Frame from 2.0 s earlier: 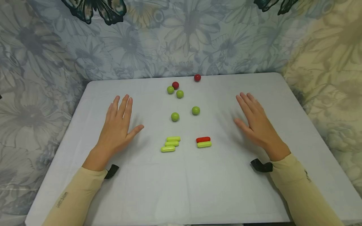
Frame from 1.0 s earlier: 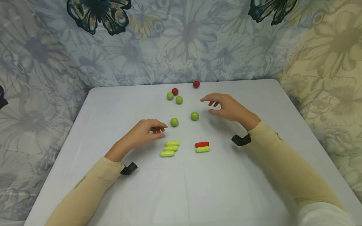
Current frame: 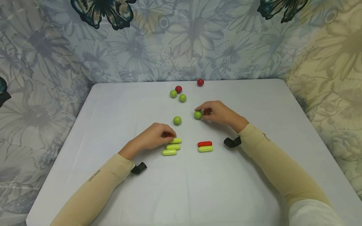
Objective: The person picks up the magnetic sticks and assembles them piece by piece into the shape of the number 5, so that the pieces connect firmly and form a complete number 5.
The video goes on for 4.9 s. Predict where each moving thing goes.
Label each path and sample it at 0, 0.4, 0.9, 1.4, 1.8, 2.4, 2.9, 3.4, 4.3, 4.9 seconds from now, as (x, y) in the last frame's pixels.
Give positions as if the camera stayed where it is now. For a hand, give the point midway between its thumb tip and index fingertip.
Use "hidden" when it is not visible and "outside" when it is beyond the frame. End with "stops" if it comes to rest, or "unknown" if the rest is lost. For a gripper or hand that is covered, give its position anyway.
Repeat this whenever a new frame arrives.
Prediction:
lime green magnetic stick: (175, 141) (176, 140) (176, 134) (180, 131) (182, 129) (183, 129) (184, 128) (184, 129) (186, 126) (186, 126)
green magnetic ball: (198, 115) (199, 115) (201, 113) (198, 122) (196, 126) (194, 128) (194, 128) (194, 128) (197, 126) (196, 125)
left hand: (179, 140) (179, 141) (181, 136) (184, 133) (186, 131) (187, 130) (186, 128) (180, 117) (185, 120) (180, 121)
right hand: (204, 115) (204, 116) (206, 114) (203, 124) (201, 128) (199, 130) (198, 130) (198, 130) (201, 127) (200, 127)

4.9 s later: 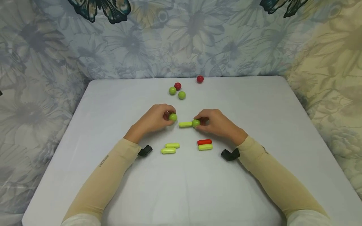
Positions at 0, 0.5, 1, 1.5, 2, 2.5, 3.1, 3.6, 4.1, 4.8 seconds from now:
lime green magnetic stick: (186, 124) (185, 123) (185, 123) (187, 120) (187, 120) (186, 120) (186, 118) (185, 115) stops
green magnetic ball: (196, 123) (195, 123) (196, 123) (197, 120) (197, 119) (197, 119) (196, 117) (195, 115) stops
green magnetic ball: (173, 117) (167, 122) (172, 119) (174, 119) (175, 120) (176, 120) (176, 118) (175, 116) stops
red magnetic stick: (204, 142) (204, 142) (204, 142) (204, 142) (204, 142) (204, 142) (204, 142) (204, 142) (203, 142) (189, 126)
right hand: (200, 125) (200, 125) (200, 124) (201, 122) (201, 121) (200, 121) (210, 126) (211, 140) (209, 142) (195, 127)

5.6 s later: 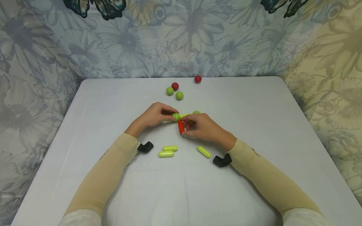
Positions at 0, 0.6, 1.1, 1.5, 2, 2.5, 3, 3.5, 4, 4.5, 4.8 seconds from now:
right hand: (186, 128) (186, 129) (186, 131) (185, 130) (184, 132) (185, 128) (191, 97) (185, 90) (184, 95) (185, 93) (189, 92)

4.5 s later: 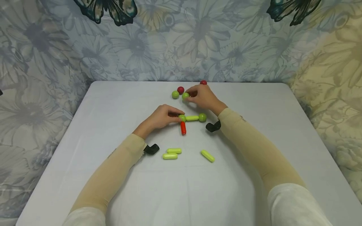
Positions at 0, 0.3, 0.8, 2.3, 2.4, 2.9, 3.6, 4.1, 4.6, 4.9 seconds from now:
green magnetic ball: (186, 96) (190, 95) (194, 104) (188, 138) (187, 137) (184, 136) stops
right hand: (190, 96) (194, 96) (199, 106) (194, 140) (193, 140) (191, 139) (189, 138) (189, 138) (190, 138) (198, 133)

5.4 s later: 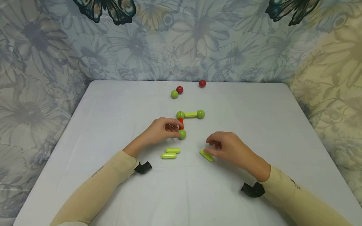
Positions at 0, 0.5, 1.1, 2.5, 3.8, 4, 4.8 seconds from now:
lime green magnetic stick: (206, 156) (206, 154) (204, 134) (192, 128) stops
right hand: (211, 150) (210, 157) (207, 137) (196, 130) (195, 130) (196, 128) (214, 83)

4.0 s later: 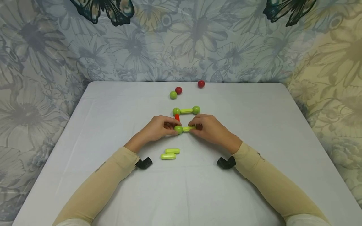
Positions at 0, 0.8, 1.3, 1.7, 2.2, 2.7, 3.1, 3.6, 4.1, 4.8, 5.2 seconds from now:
red magnetic ball: (201, 84) (201, 84) (201, 84) (202, 84) (201, 87) (206, 86) (208, 90) (210, 97) (208, 105) (203, 117) (200, 124)
right hand: (195, 129) (212, 83) (210, 80) (208, 84) (208, 87) (212, 86) (214, 91) (214, 98) (214, 106) (209, 118) (205, 124)

